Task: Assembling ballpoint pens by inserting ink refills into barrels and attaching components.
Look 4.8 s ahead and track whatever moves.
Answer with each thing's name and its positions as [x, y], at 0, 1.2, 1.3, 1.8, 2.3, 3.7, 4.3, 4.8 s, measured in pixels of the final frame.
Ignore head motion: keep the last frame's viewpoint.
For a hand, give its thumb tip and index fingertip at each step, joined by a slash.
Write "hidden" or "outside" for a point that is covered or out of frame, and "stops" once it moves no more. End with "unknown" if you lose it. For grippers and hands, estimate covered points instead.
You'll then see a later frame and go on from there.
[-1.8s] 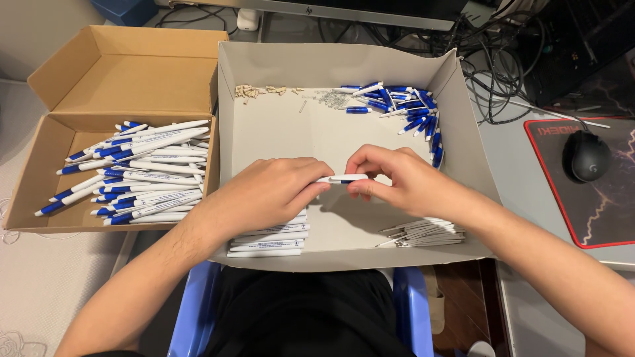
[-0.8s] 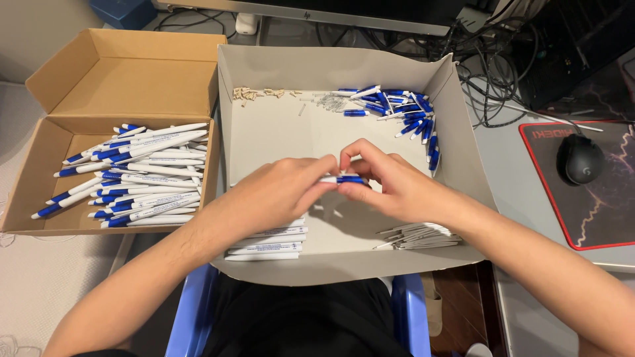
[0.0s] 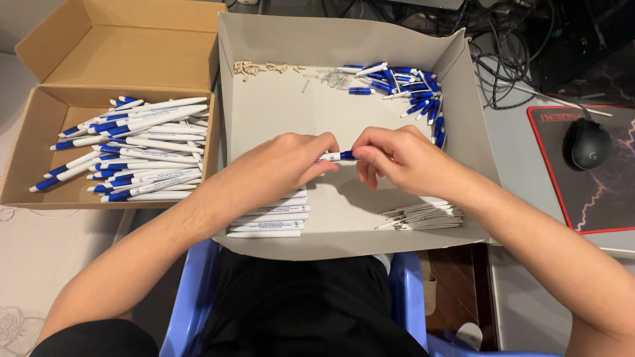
left hand: [330, 168]/[326, 161] [327, 158]/[326, 159] [326, 157]/[326, 160] [327, 166]/[329, 160] [328, 172]/[331, 157] [330, 168]/[328, 161] [324, 155]/[324, 162] [325, 163]/[329, 159]
right hand: [354, 152]/[354, 167] [354, 164]/[350, 152] [356, 161]/[354, 156] [356, 150]/[361, 170] [358, 152]/[360, 165] [355, 161]/[358, 168] [359, 169]/[346, 152] [357, 158]/[352, 150]

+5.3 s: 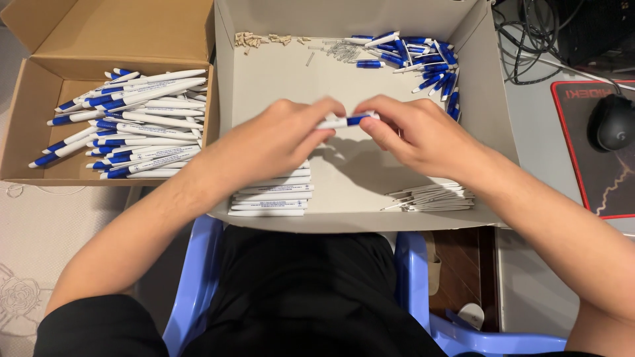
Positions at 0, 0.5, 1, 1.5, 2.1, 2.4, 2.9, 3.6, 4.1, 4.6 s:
white pen with blue cap: [329, 124] [235, 66] [110, 93] [131, 140] hidden hidden hidden hidden hidden hidden
thin white ink refill: hidden hidden hidden [409, 168] [392, 126] [396, 122] [404, 107] [398, 115] [397, 116] [395, 122]
small metal spring: hidden hidden hidden hidden hidden hidden [358, 95] [361, 113] [361, 113] [369, 121]
left hand: [330, 130]/[334, 125] [198, 8]/[222, 27] [100, 106]/[94, 121] [139, 93]/[127, 93] [301, 52]/[294, 55] [297, 56]/[295, 56] [338, 95]/[340, 97] [341, 114]/[340, 115] [341, 112]/[340, 115] [362, 118]/[360, 123]
right hand: [369, 120]/[357, 120] [388, 135]/[389, 147] [433, 178]/[436, 186] [421, 170]/[426, 174] [403, 127]/[390, 126] [402, 126]/[393, 123] [402, 108]/[400, 112] [397, 114]/[395, 119] [397, 114]/[396, 121] [390, 123]/[387, 122]

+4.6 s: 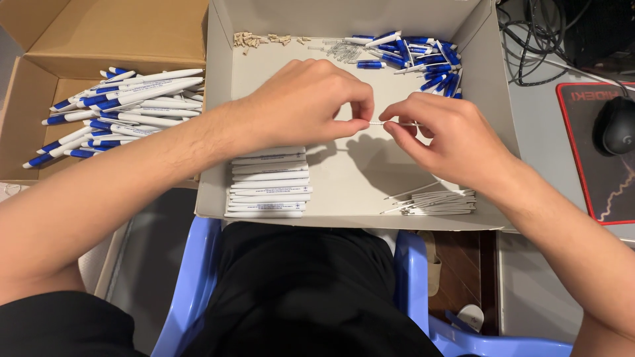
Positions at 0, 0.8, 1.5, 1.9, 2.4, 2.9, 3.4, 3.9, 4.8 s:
thin white ink refill: [395, 124] [402, 124] [396, 127] [379, 132] [368, 129] hidden hidden hidden hidden
white pen barrel: hidden [269, 135] [322, 132] [333, 136] [334, 134] [298, 82] [282, 71] [301, 84] [351, 78]
blue pen cap with white clip: [370, 64] [370, 64] [370, 64] [370, 64] [370, 64] [370, 64] [370, 64] [370, 77] [359, 95]
left hand: [360, 120]/[358, 124] [275, 127]/[278, 130] [332, 134]/[337, 130] [339, 138]/[346, 135] [339, 139]/[350, 130] [300, 80]/[317, 61] [283, 64]/[285, 37] [302, 78]/[301, 64] [348, 78]/[347, 63]
right hand: [390, 125]/[387, 123] [396, 128]/[404, 131] [389, 133]/[394, 134] [389, 132]/[375, 130] [384, 137]/[370, 117] [398, 119]/[394, 110] [381, 73]/[386, 61] [381, 80]/[386, 69] [354, 115]/[361, 106]

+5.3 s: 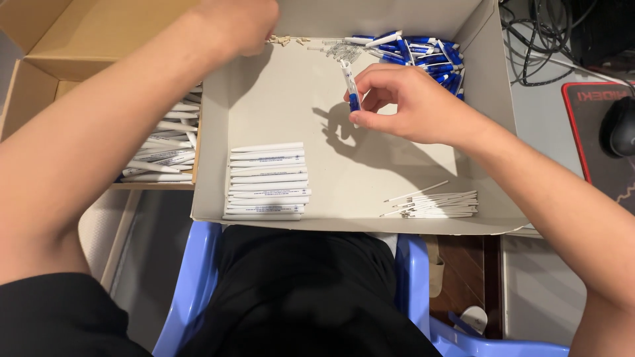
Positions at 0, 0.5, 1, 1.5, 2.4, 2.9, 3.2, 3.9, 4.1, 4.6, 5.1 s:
white pen barrel: [350, 81] [348, 81] [346, 77] [346, 85] [336, 89] [330, 91] [333, 83] [337, 77] [338, 76] [341, 76] [346, 98]
blue pen cap with white clip: [354, 103] [351, 103] [349, 100] [341, 107] [339, 122] [337, 125] [338, 117] [339, 114] [339, 114] [339, 125] [343, 108]
small beige plastic pen insert: hidden hidden [335, 64] [341, 95] hidden hidden hidden hidden hidden hidden hidden
left hand: [242, 36]/[246, 44] [234, 38]/[241, 46] [329, 61]/[327, 58] [334, 96]/[335, 98] [335, 101]/[341, 107] [312, 88]/[333, 113] [324, 99]/[361, 87] [326, 97]/[364, 79] [326, 99]/[366, 79] [304, 98]/[371, 90] [318, 94]/[364, 72]
right hand: [352, 119]/[359, 113] [353, 118]/[364, 111] [352, 113]/[367, 110] [349, 119]/[360, 110] [345, 130]/[358, 128] [344, 129]/[346, 128] [345, 125]/[338, 116] [346, 120]/[340, 108] [347, 121]/[343, 108] [350, 116]/[347, 110] [352, 119]/[359, 109]

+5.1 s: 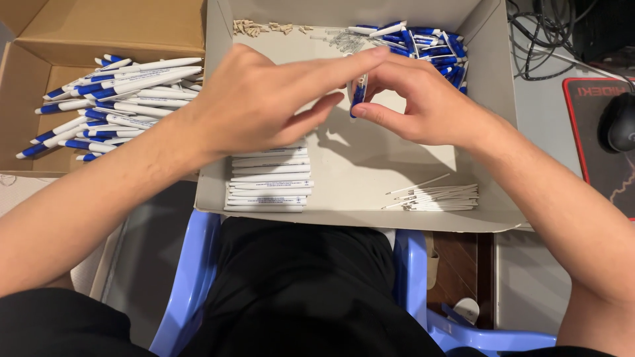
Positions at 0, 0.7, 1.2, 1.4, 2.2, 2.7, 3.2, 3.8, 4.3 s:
white pen barrel: [351, 89] [344, 103] [340, 87] [341, 88] [340, 83] [348, 80] [358, 77] [329, 63] [316, 93]
blue pen cap with white clip: [358, 97] [353, 115] [353, 117] [354, 114] [356, 109] [361, 107] [367, 105] [373, 81] [380, 102]
left hand: [324, 84]/[374, 61] [338, 101]/[354, 96] [349, 97]/[351, 102] [347, 95]/[346, 103] [353, 80]/[341, 99] [355, 66]/[344, 92] [354, 67]/[361, 78] [332, 76]/[324, 64] [323, 100]/[332, 93]
right hand: [357, 111]/[365, 101] [352, 129]/[344, 110] [353, 129]/[352, 117] [353, 127]/[355, 116] [354, 120]/[356, 113] [358, 117]/[353, 115] [362, 102]/[360, 105] [364, 93]/[375, 90] [379, 111]/[378, 101]

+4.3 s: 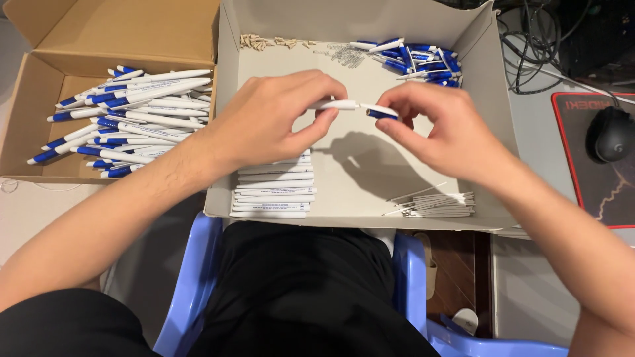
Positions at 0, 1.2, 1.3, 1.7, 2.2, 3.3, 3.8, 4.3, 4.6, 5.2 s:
white pen barrel: [323, 104] [336, 128] [338, 128] [342, 131] [348, 124] [352, 135] [346, 132] stops
blue pen cap with white clip: [382, 113] [375, 129] [375, 127] [374, 132] [371, 126] [372, 136] [375, 132] stops
left hand: [330, 110]/[339, 104] [345, 129]/[353, 123] [344, 130]/[355, 123] [348, 136]/[349, 130] [344, 127]/[342, 128] [350, 138]/[353, 131] [349, 144]/[349, 132] [347, 137]/[341, 134] [352, 147]/[347, 131] [348, 139]/[357, 116]
right hand: [381, 121]/[380, 112] [374, 130]/[360, 125] [376, 127]/[362, 128] [379, 118]/[393, 153] [383, 122]/[370, 121] [382, 126]/[390, 150] [378, 135]/[378, 142] [374, 138]/[369, 123] [379, 132]/[377, 138] [379, 129]/[373, 128]

